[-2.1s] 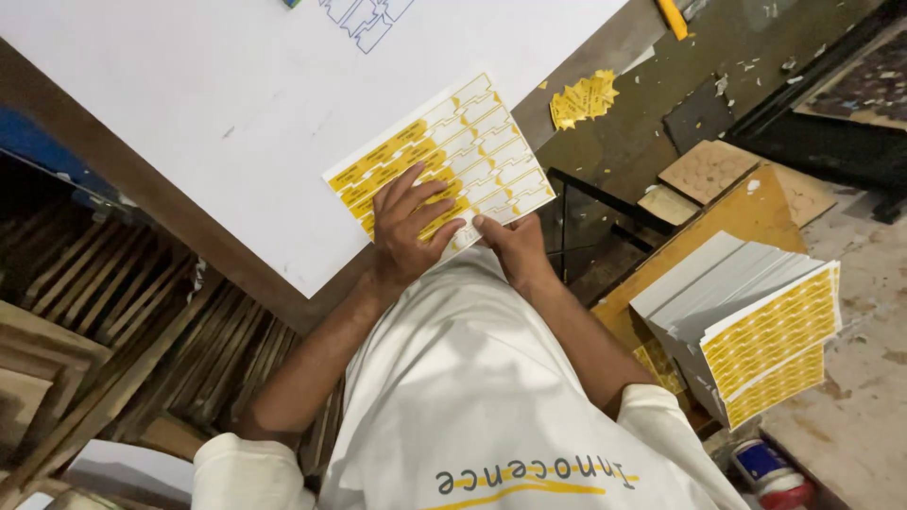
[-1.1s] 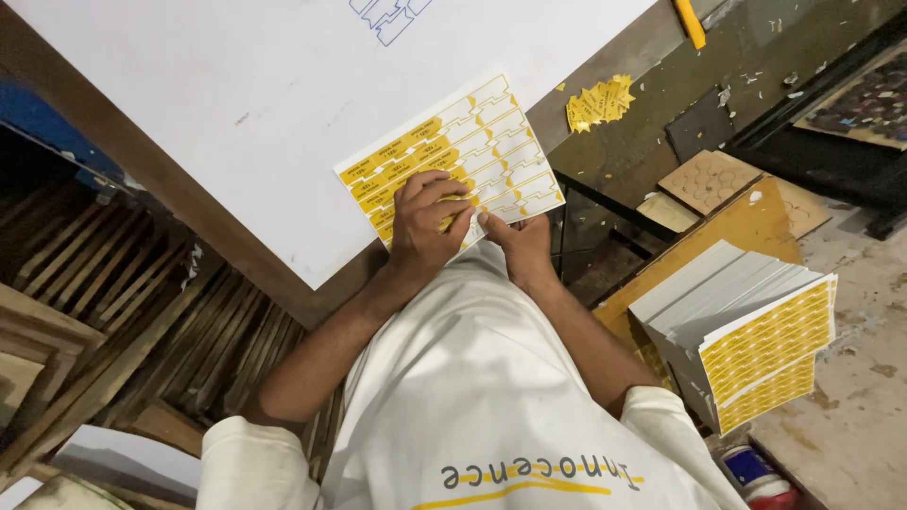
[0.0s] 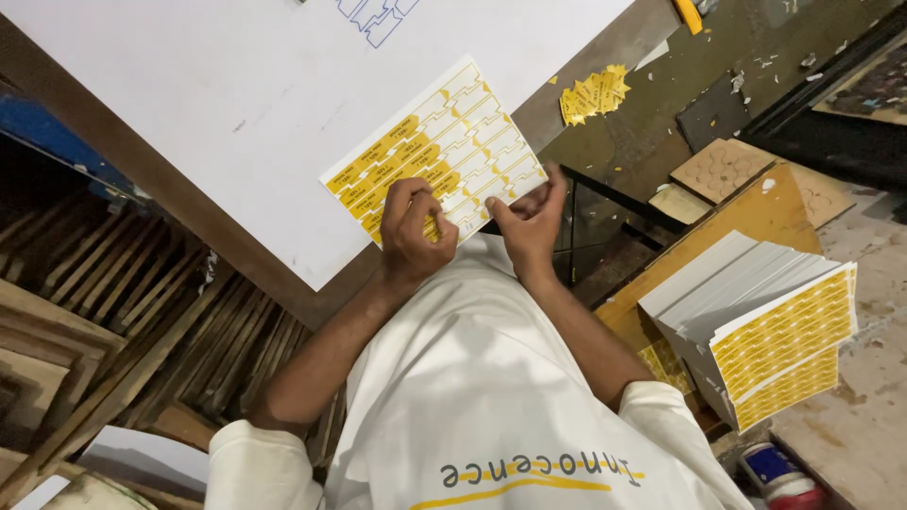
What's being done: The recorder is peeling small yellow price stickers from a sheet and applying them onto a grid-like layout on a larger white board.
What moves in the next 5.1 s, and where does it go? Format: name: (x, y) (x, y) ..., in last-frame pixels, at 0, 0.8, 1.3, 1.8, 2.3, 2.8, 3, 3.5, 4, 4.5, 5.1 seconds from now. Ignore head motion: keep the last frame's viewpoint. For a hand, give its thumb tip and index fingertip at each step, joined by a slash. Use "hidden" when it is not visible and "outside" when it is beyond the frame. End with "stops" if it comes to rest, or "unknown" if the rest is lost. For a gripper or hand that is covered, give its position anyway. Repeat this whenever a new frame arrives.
yellow and white sticker sheet: (435, 167) (429, 163) (431, 173) (457, 185) (454, 183) (453, 184) (456, 185) (453, 187) (451, 192) (450, 188) (444, 187)
small yellow price sticker: (432, 225) (441, 214) (603, 119) hidden hidden hidden hidden hidden hidden hidden hidden
left hand: (439, 214)/(436, 209) (446, 215)/(438, 182) (441, 212)/(442, 192) (460, 211)/(459, 191) (465, 215)/(464, 208) (462, 214)/(460, 201) (466, 220)/(466, 210) (460, 207)/(460, 203) (462, 220)/(465, 213) (460, 212)/(459, 203) (456, 211)/(452, 207)
right hand: (494, 199)/(541, 165) (455, 210)/(462, 208) (581, 106)/(596, 107) (500, 228)/(503, 192) (485, 227)/(497, 194) (485, 231)/(495, 199) (484, 230)/(495, 198) (484, 232)/(494, 199) (482, 234)/(494, 203) (483, 232)/(495, 202) (480, 230)/(488, 208)

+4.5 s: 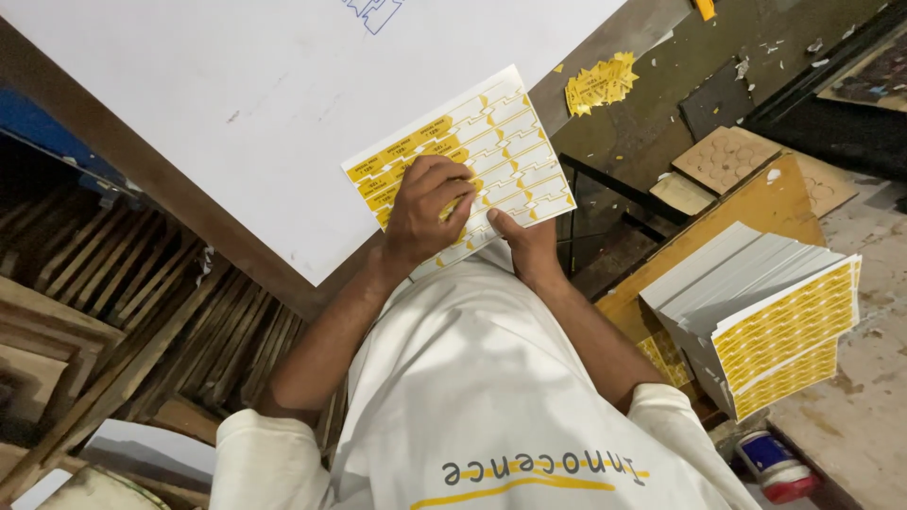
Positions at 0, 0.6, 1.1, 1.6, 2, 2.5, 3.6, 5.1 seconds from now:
left hand: (469, 196)/(468, 186) (465, 194)/(462, 190) (453, 196)/(453, 182) (464, 188)/(463, 179) (460, 190)/(457, 186) (461, 192)/(454, 188) (452, 199)/(450, 195) (465, 205)/(455, 187)
right hand: (492, 215)/(505, 185) (489, 213)/(498, 190) (497, 209)/(505, 180) (503, 212)/(493, 182) (501, 215)/(493, 184) (500, 205)/(508, 174) (476, 185)/(479, 174) (484, 188)/(478, 181)

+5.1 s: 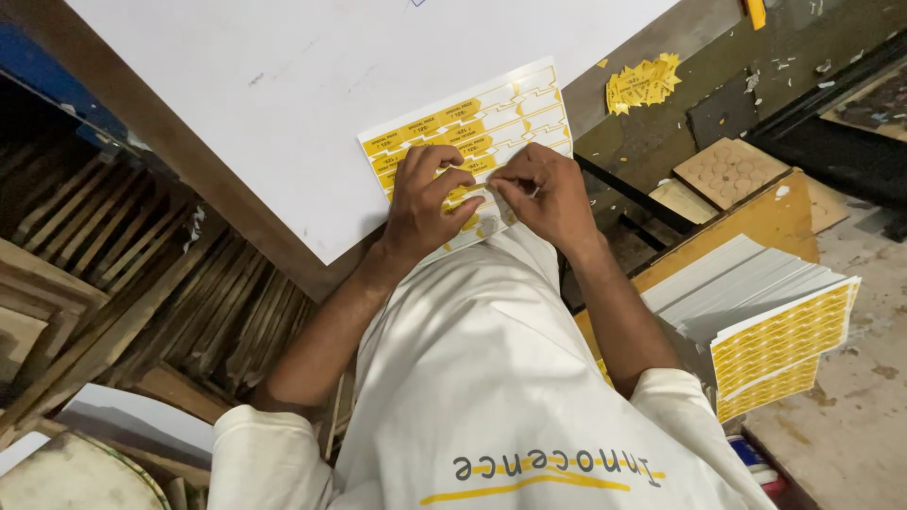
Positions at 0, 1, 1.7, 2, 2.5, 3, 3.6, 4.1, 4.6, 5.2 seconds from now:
yellow and white sticker sheet: (471, 159) (473, 156) (466, 160) (467, 158) (470, 161) (477, 165) (470, 160) (475, 161) (474, 161) (511, 175)
small yellow price sticker: (478, 187) (487, 178) (481, 181) (482, 179) (482, 180) (475, 184) (476, 187) (521, 181) (529, 159) (511, 177)
left hand: (477, 201)/(469, 182) (464, 187)/(467, 182) (469, 186)/(463, 184) (469, 183)/(463, 180) (469, 177)/(464, 174) (474, 193)/(469, 158) (466, 207)/(481, 189) (467, 207)/(481, 189) (461, 206)/(479, 187) (486, 201)/(498, 167)
right hand: (497, 185)/(493, 177) (493, 185)/(494, 172) (486, 200)/(492, 153) (484, 197)/(490, 154) (485, 199)/(487, 160) (494, 192)/(493, 187) (495, 190)/(496, 184) (527, 189)/(528, 178) (531, 183)/(536, 171) (534, 204)/(519, 194)

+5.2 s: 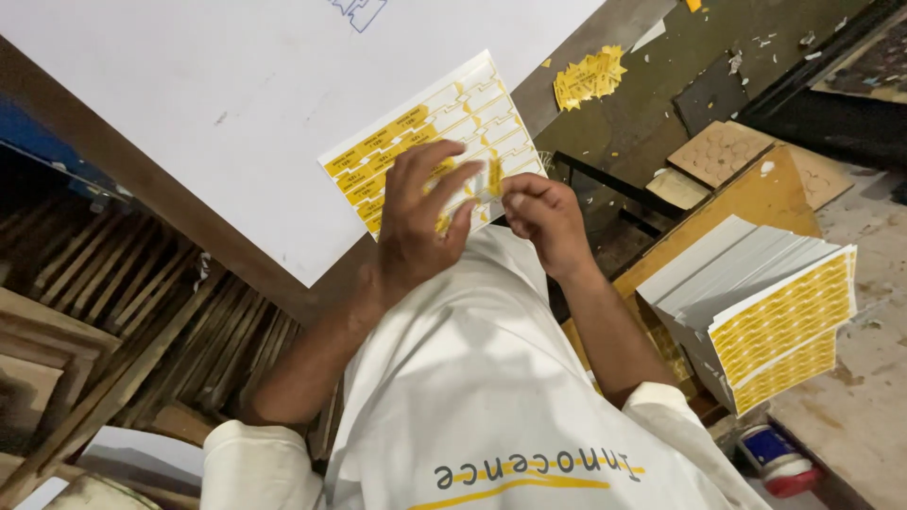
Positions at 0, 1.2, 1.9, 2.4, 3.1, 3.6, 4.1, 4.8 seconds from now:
small yellow price sticker: (493, 174) (499, 203) (491, 210) (500, 200) (491, 212) (493, 211) hidden hidden
left hand: (466, 199)/(472, 164) (491, 210)/(482, 178) (483, 212)/(480, 205) (470, 206)/(483, 200) (482, 215)/(482, 212) (478, 207)/(484, 206) (420, 186)/(439, 185) (393, 184)/(406, 179)
right hand: (518, 199)/(504, 191) (517, 201)/(515, 198) (499, 209)/(500, 204) (505, 209)/(526, 155) (494, 216)/(512, 168) (497, 217)/(548, 166) (582, 72)/(640, 24) (599, 64)/(599, 61)

